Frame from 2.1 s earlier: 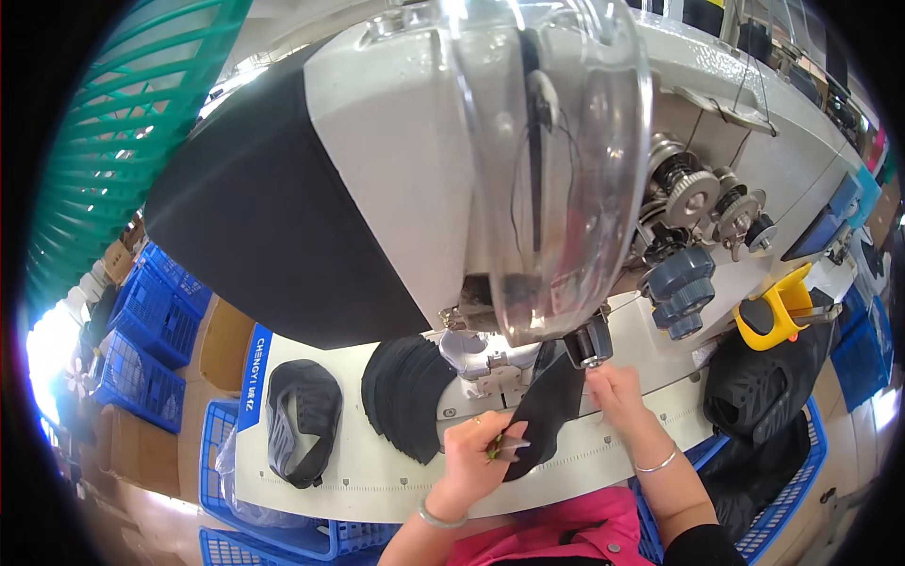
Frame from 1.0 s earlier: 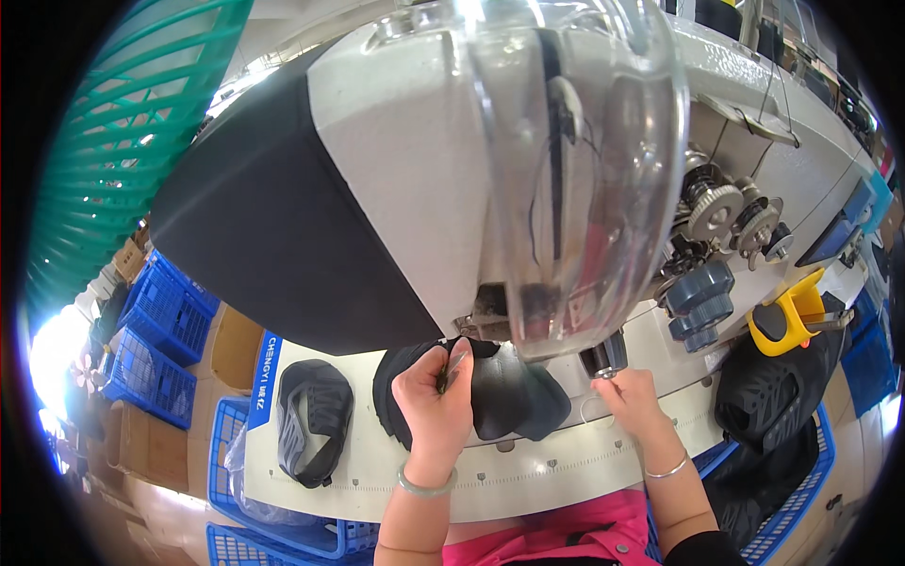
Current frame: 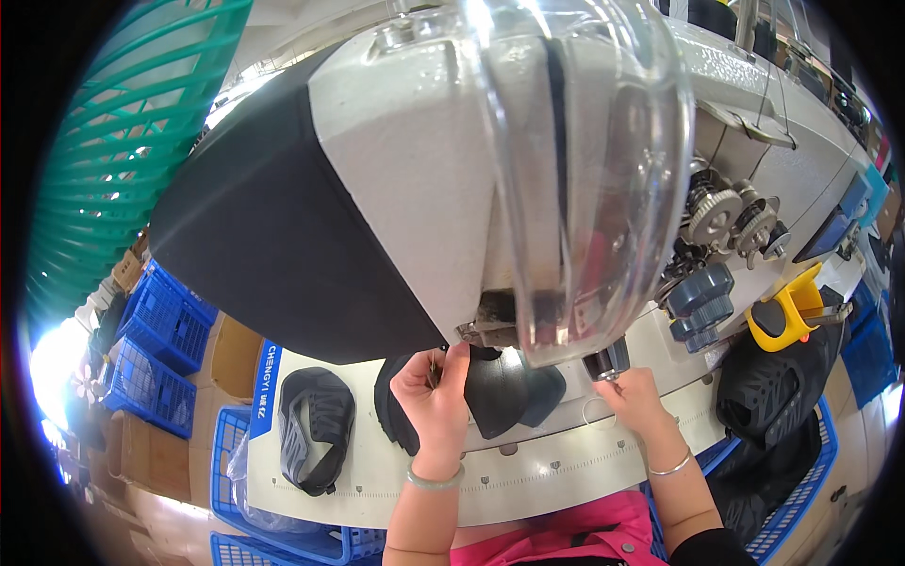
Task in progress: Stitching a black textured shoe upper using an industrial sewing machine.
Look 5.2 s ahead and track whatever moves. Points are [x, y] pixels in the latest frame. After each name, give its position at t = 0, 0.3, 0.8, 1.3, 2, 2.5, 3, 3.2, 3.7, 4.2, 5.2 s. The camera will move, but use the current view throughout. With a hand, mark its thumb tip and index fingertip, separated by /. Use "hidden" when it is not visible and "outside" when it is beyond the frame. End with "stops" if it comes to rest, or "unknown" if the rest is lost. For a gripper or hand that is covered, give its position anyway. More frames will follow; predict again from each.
flat black fabric piece: [512, 393] [512, 386] [515, 376] [455, 425] [599, 442] [640, 364] stops
green thread snips: [434, 372] [430, 361] [431, 351] [393, 447] [510, 507] [538, 455] [519, 461] stops
black textured shoe upper: hidden hidden hidden hidden hidden hidden hidden hidden [334, 392] [454, 471] [493, 531]
thin white loop: [600, 413] [600, 413] [600, 413] [600, 413] [598, 410] [597, 409] [650, 381] [671, 369] stops
left hand: [460, 340]/[450, 380] [456, 335]/[456, 353] [459, 334]/[460, 332] [418, 434]/[405, 411] [531, 500]/[527, 498] [510, 474]/[519, 449] [404, 300]/[403, 287] [402, 281]/[394, 264] [347, 426]/[307, 404] outside outside
right hand: [596, 382]/[605, 388] [603, 380]/[606, 379] [661, 391]/[705, 376] [642, 298]/[719, 280] [601, 448]/[603, 408] [606, 429]/[610, 423] [639, 413]/[643, 404] [672, 398]/[682, 378] [546, 461]/[540, 430] [494, 469]/[468, 452] [518, 565]/[515, 540]

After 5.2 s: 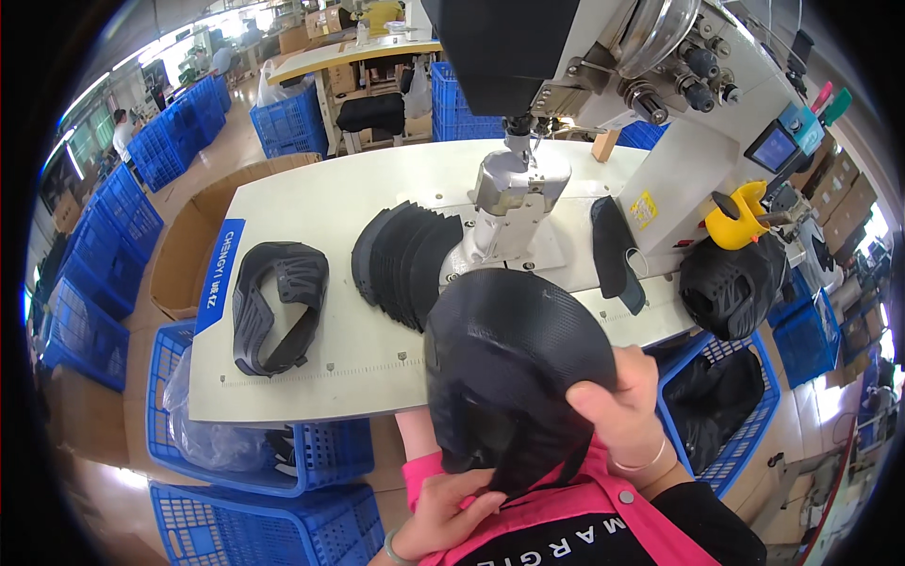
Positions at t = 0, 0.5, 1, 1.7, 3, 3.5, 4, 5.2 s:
black textured shoe upper: [516, 375] [544, 396] [544, 399] [546, 398] [563, 389] [564, 373] [564, 384] [555, 399]
black textured shoe upper: [279, 307] [279, 307] [279, 307] [279, 307] [296, 300] [337, 352] [436, 329] [462, 332]
left hand: [500, 495]/[491, 499] [492, 458]/[474, 417] [499, 461]/[484, 433] [505, 465]/[487, 442] [272, 288]/[217, 273] [285, 416]/[262, 361] [400, 449]/[395, 378] [399, 456]/[408, 384]
right hand: [573, 384]/[559, 359] [629, 345]/[585, 345] [632, 342]/[586, 345] [627, 340]/[588, 344] [638, 359]/[612, 350] [674, 329]/[630, 291] [680, 320]/[616, 282] [669, 344]/[597, 303]

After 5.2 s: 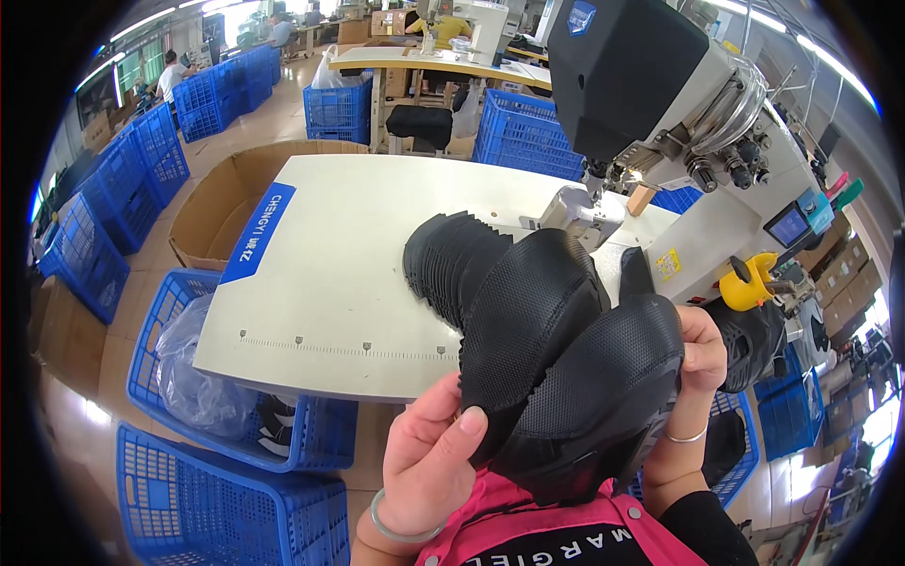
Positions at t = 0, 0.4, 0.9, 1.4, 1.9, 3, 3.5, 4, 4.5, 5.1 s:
black textured shoe upper: [594, 399] [597, 400] [589, 399] [588, 400] [591, 402] [619, 390] [612, 395] [609, 393] [609, 392] [618, 381]
black textured shoe upper: [526, 328] [532, 326] [519, 329] [522, 330] [530, 331] [511, 331] [517, 347] stops
left hand: [476, 421]/[497, 356] [479, 425]/[497, 356] [477, 426]/[487, 358] [474, 425]/[486, 356] [473, 423]/[488, 359] [531, 407]/[493, 365] [552, 423]/[496, 374] [556, 430]/[488, 389] [555, 430]/[489, 388] [540, 422]/[488, 375]
right hand: [693, 359]/[639, 322] [692, 357]/[643, 328] [686, 358]/[640, 329] [685, 360]/[639, 329] [687, 361]/[641, 332] [692, 343]/[657, 324] [659, 344]/[635, 324] [656, 341]/[627, 319] [653, 339]/[624, 317] [666, 359]/[638, 327]

